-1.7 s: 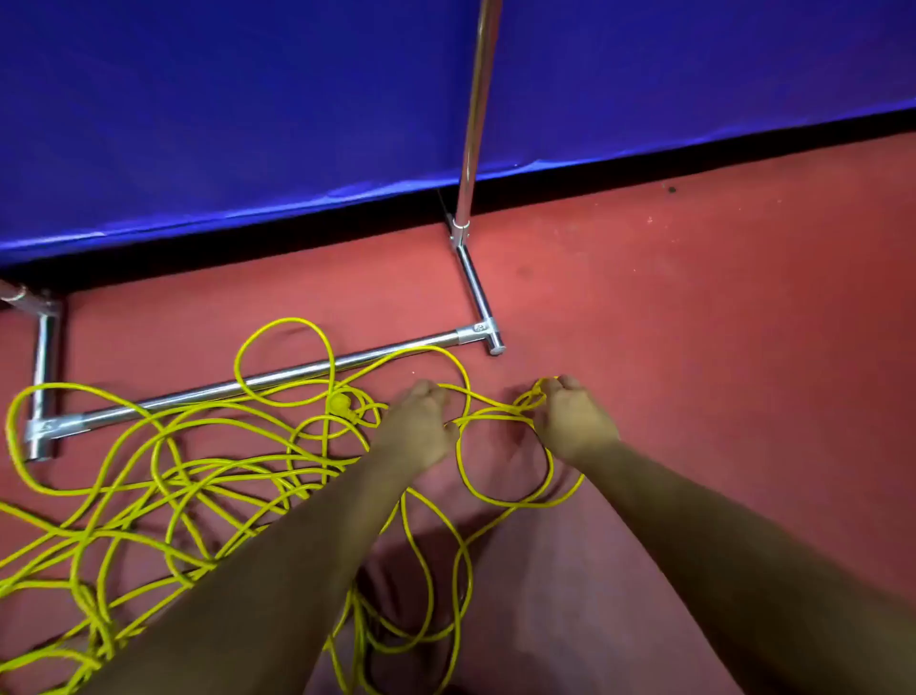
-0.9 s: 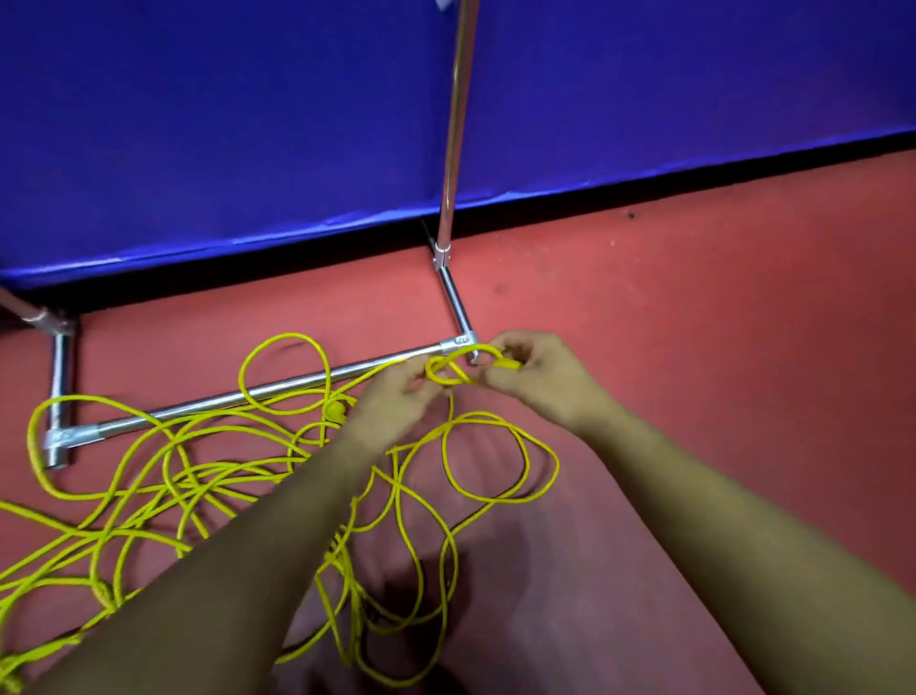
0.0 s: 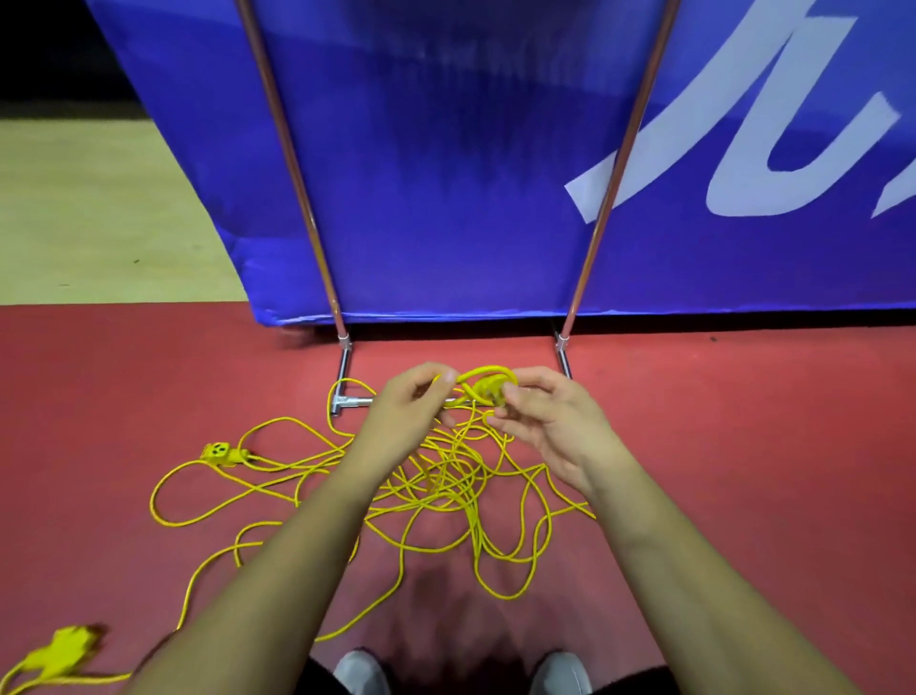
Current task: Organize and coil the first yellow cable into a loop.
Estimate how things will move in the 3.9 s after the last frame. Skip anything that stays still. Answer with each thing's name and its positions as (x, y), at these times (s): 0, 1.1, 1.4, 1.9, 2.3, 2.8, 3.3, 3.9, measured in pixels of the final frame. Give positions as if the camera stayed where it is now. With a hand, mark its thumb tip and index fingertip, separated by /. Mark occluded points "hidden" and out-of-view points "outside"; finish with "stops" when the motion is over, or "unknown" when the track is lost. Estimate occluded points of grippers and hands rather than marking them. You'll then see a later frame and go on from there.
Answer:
yellow extension cable: (469, 394) (384, 395) (370, 404) (383, 430) (396, 431) (393, 445) (380, 431) (381, 430)
left hand: (452, 372)/(462, 380) (390, 403)/(387, 410) (358, 371)/(371, 376) (369, 398)/(359, 410) (381, 367)/(402, 393) (333, 335)/(361, 333) (385, 364)/(395, 403) (385, 363)/(373, 408)
right hand: (501, 392)/(506, 384) (422, 362)/(412, 354) (403, 364)/(404, 335) (444, 358)/(440, 354) (468, 337)/(470, 342) (492, 395)/(493, 395) (412, 372)/(414, 390) (430, 373)/(427, 385)

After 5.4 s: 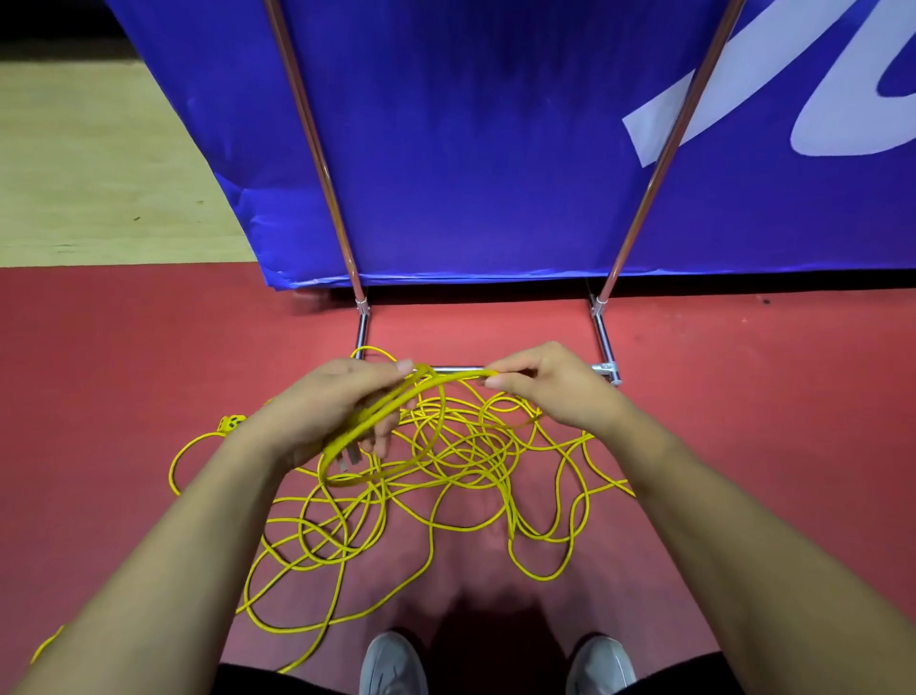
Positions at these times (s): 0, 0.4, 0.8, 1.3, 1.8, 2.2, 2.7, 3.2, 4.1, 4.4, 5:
yellow extension cable: (408, 437) (412, 437) (404, 423) (401, 424) (395, 418) (380, 447) (370, 431) (364, 456) (373, 436) (427, 421) (406, 433)
left hand: (423, 367)/(413, 414) (411, 349)/(411, 386) (357, 315)/(377, 343) (366, 328)/(384, 351) (363, 321)/(378, 348) (410, 379)/(415, 414) (370, 352)/(370, 377) (405, 393)/(406, 426) (392, 354)/(410, 393) (403, 353)/(409, 373) (399, 336)/(422, 365)
right hand: (486, 381)/(479, 378) (477, 361)/(479, 365) (518, 396)/(521, 395) (490, 448)/(487, 460) (488, 383)/(489, 394) (451, 392)/(445, 390) (501, 406)/(503, 408) (413, 404)/(407, 407) (484, 366)/(476, 363) (493, 308)/(487, 313) (543, 357)/(550, 355)

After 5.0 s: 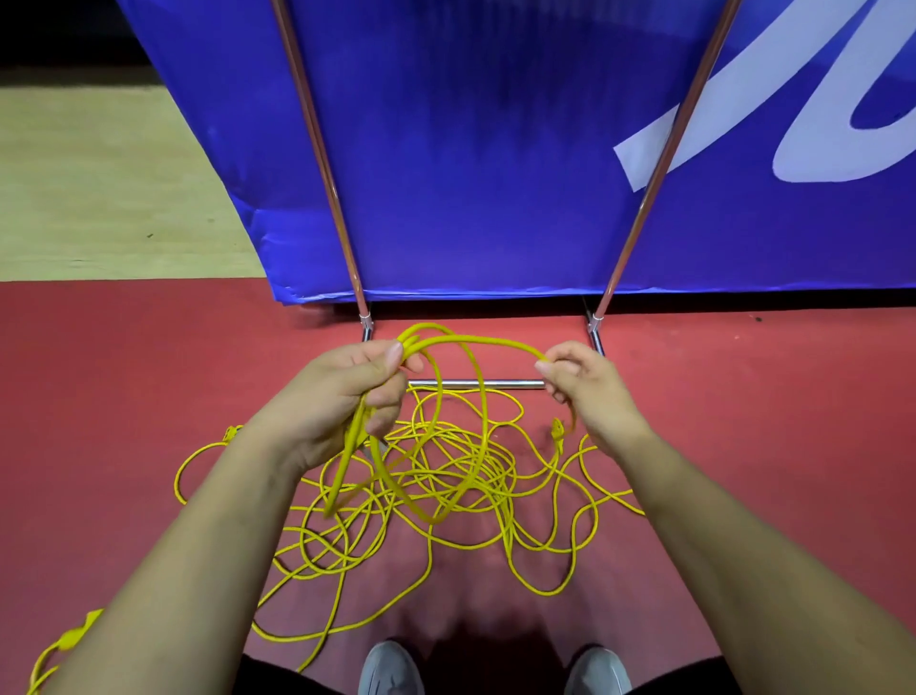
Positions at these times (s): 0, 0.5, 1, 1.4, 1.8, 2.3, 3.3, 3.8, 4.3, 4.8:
yellow extension cable: (408, 437) (399, 428) (425, 457) (368, 454) (402, 468) (378, 459) (365, 474) (397, 482) (378, 464) (400, 446)
left hand: (404, 346)/(424, 372) (375, 332)/(388, 355) (423, 363)/(430, 390) (414, 394)/(416, 413) (427, 396)/(424, 420) (400, 396)/(403, 416) (400, 433)/(393, 442) (429, 421)/(435, 441) (426, 416)/(423, 438) (413, 379)/(411, 393)
right hand: (538, 368)/(544, 366) (524, 397)/(529, 398) (475, 376)/(487, 393) (502, 396)/(493, 401) (431, 413)/(449, 429) (512, 411)/(502, 415) (490, 395)/(478, 401) (431, 438)/(442, 444) (482, 405)/(478, 413) (484, 438)/(502, 443)

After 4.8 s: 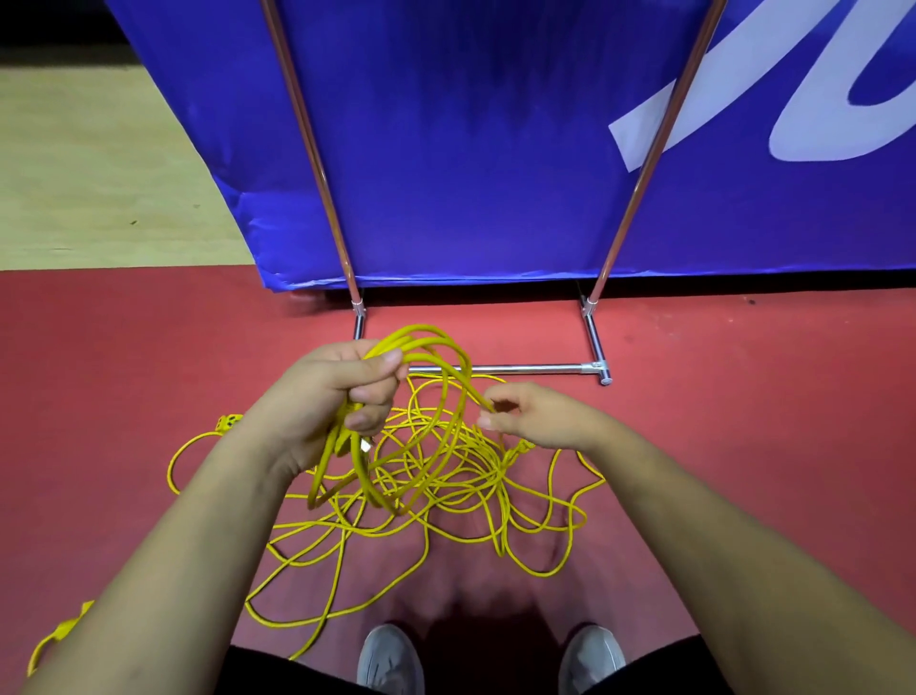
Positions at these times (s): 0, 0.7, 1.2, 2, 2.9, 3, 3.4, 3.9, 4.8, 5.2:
yellow extension cable: (394, 430) (407, 362) (425, 397) (422, 431) (412, 441) (406, 434) (389, 422) (382, 434) (407, 432) (388, 386)
left hand: (405, 362)/(403, 375) (418, 260)/(421, 287) (390, 290)/(390, 309) (463, 384)/(457, 399) (442, 381)/(444, 397) (432, 368)/(436, 383) (401, 366)/(410, 379) (411, 376)/(425, 402) (434, 364)/(460, 370) (376, 331)/(379, 321)
right hand: (478, 421)/(497, 426) (644, 207)/(640, 231) (571, 382)/(584, 404) (490, 367)/(483, 375) (458, 390)/(472, 388) (483, 391)/(494, 396) (537, 392)/(535, 390) (498, 382)/(487, 381) (519, 391)/(526, 390) (522, 410)/(530, 416)

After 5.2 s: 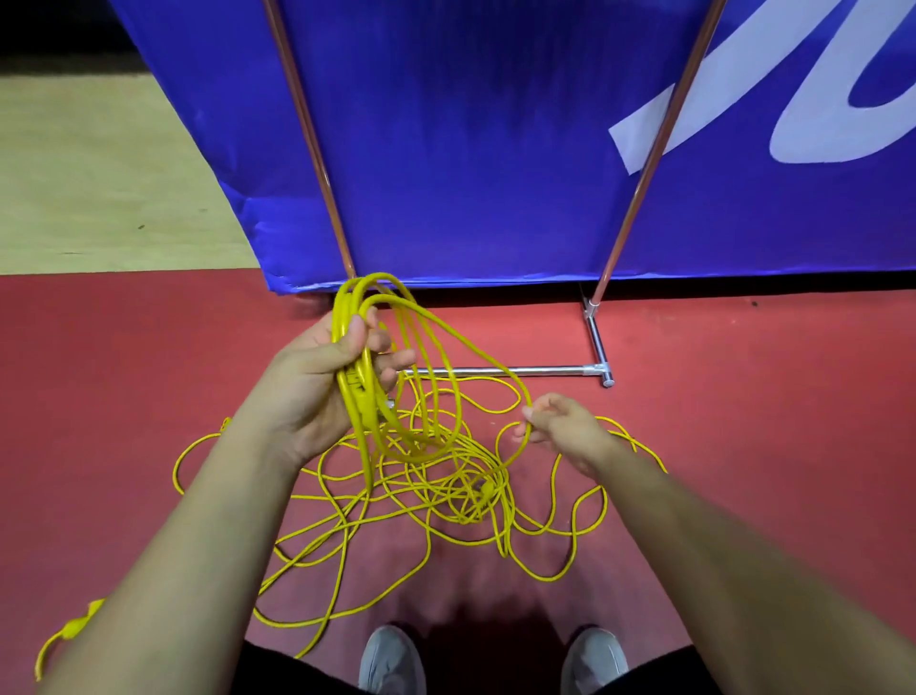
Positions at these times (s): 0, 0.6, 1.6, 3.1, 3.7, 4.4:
yellow extension cable: (389, 387) (403, 425) (402, 442) (402, 445) (379, 410) (429, 434)
left hand: (376, 332)/(379, 322) (442, 390)/(437, 394) (431, 397)/(422, 391) (425, 399)/(415, 406) (386, 347)/(407, 353) (439, 381)/(438, 387)
right hand: (523, 411)/(530, 417) (466, 375)/(475, 385) (457, 404)/(473, 411) (507, 422)/(521, 414) (522, 410)/(544, 414) (491, 377)/(497, 382)

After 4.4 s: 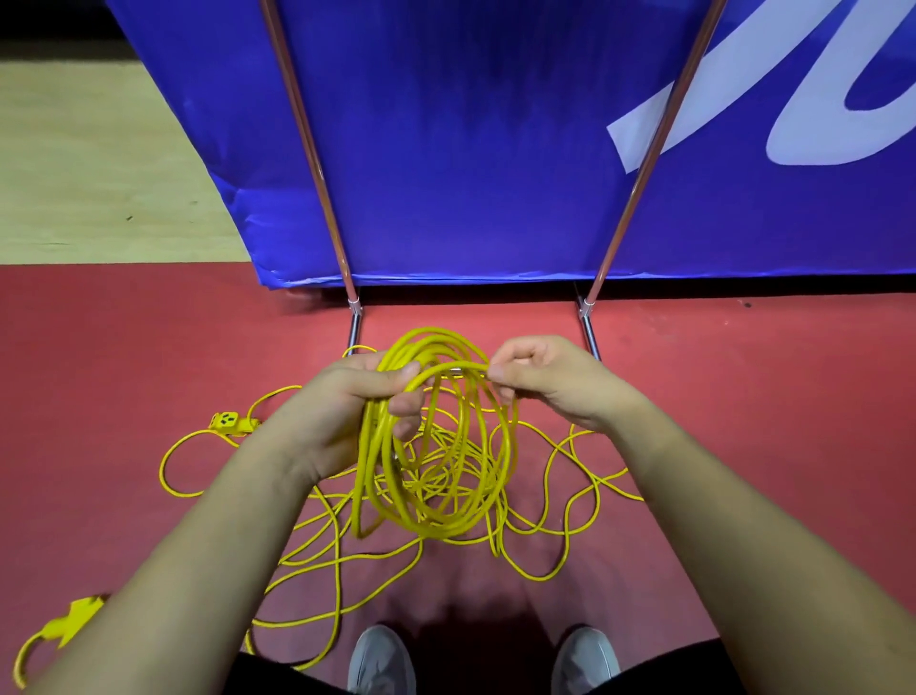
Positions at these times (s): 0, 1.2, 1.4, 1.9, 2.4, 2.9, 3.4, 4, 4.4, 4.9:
yellow extension cable: (422, 433) (368, 431) (351, 429) (372, 441) (412, 443) (413, 441) (398, 407) (369, 411) (390, 420) (399, 449)
left hand: (433, 379)/(432, 385) (397, 381)/(401, 378) (372, 396)/(382, 391) (411, 400)/(417, 400) (431, 410)/(443, 405) (447, 408)/(444, 409) (379, 353)/(387, 353) (413, 385)/(408, 379) (405, 375)/(412, 376) (431, 416)/(441, 415)
right hand: (486, 375)/(493, 381) (496, 417)/(524, 423) (525, 394)/(528, 394) (479, 371)/(475, 375) (475, 338)/(478, 356) (483, 337)/(481, 347) (522, 414)/(539, 422) (438, 442)/(436, 456) (507, 389)/(508, 396) (442, 374)/(446, 384)

